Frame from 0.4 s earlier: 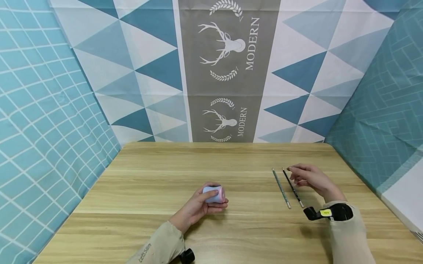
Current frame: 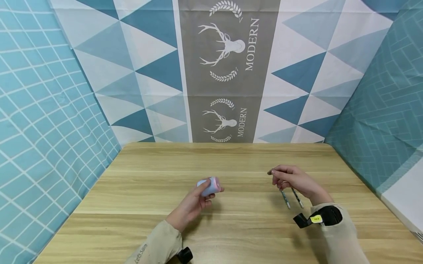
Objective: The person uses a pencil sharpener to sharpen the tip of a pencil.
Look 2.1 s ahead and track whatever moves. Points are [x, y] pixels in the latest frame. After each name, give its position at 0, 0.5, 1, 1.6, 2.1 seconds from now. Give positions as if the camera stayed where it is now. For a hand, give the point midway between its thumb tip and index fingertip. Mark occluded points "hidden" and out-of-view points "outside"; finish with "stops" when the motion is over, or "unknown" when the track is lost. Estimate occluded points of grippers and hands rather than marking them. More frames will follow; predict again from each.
blue and pink pencil sharpener: [209, 186] [196, 174] [181, 168] [182, 175] [184, 181]
left hand: [209, 182] [194, 174] [179, 168] [178, 175] [181, 184]
right hand: [269, 174] [262, 182] [260, 185] [255, 191] [255, 192]

